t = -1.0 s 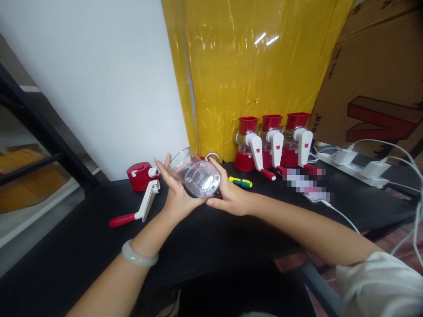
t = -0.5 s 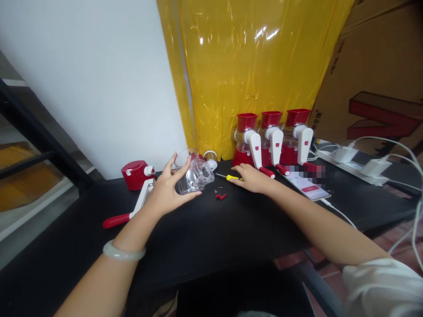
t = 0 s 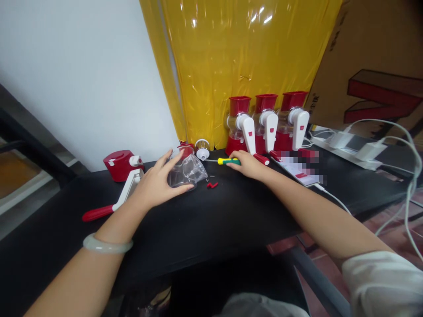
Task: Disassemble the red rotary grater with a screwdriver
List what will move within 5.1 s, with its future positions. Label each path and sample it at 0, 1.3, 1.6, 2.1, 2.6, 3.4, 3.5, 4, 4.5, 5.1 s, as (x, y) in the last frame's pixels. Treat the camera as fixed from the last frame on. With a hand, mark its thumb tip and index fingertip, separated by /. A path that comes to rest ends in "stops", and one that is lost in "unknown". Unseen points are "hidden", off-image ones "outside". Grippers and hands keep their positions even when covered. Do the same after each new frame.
clear plastic grater housing: (187, 172) (189, 177) (189, 178) (190, 179) (190, 180) (188, 179) stops
left hand: (190, 186)/(182, 153) (193, 192)/(186, 158) (194, 194)/(187, 158) (194, 195)/(188, 160) (193, 195)/(187, 160) (193, 194)/(187, 159) stops
right hand: (227, 165)/(229, 162) (229, 151)/(232, 155) (230, 151)/(232, 151) (233, 147)/(236, 153) (234, 148)/(236, 151) (237, 145)/(237, 149) (237, 143)/(236, 150) (237, 154)/(237, 148) (237, 144)/(236, 148) (237, 146)/(236, 147)

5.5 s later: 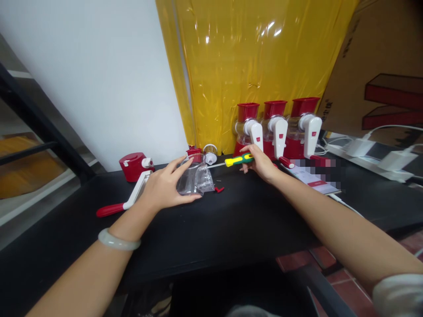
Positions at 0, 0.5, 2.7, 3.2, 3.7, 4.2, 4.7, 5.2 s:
clear plastic grater housing: (194, 179) (194, 178) (187, 167) (180, 168) (189, 170) (196, 173) (189, 180) (194, 184)
green and yellow screwdriver: (231, 162) (230, 162) (247, 150) (243, 158) (242, 160) (241, 151) (237, 151) (234, 155)
left hand: (198, 194)/(193, 159) (197, 193)/(192, 159) (195, 188)/(151, 165) (190, 180)/(142, 164) unknown
right hand: (245, 148)/(243, 152) (246, 147)/(243, 152) (287, 134)/(268, 141) (283, 139)/(261, 145) (282, 140)/(262, 147) (268, 135)/(258, 144) (261, 137)/(254, 145) (257, 139)/(251, 146)

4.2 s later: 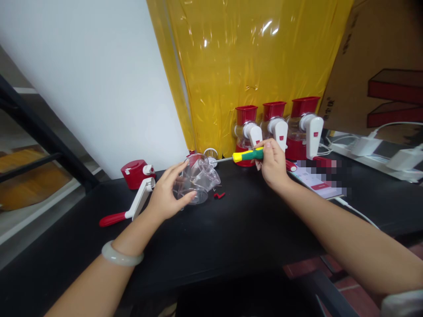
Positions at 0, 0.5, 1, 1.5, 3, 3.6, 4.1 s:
clear plastic grater housing: (196, 180) (189, 188) (193, 193) (197, 194) (200, 185) (200, 185) (205, 184)
green and yellow screwdriver: (240, 157) (236, 157) (232, 162) (233, 163) (232, 161) (237, 156) (237, 156)
left hand: (194, 190)/(189, 163) (184, 180)/(192, 170) (190, 185)/(197, 172) (193, 187)/(200, 173) (201, 203)/(194, 168) (201, 203)/(194, 166) (205, 197)/(195, 163)
right hand: (266, 141)/(258, 149) (260, 143)/(253, 150) (255, 145)/(250, 151) (258, 143)/(251, 148) (251, 144)/(248, 149) (261, 135)/(252, 142) (253, 137)/(252, 147)

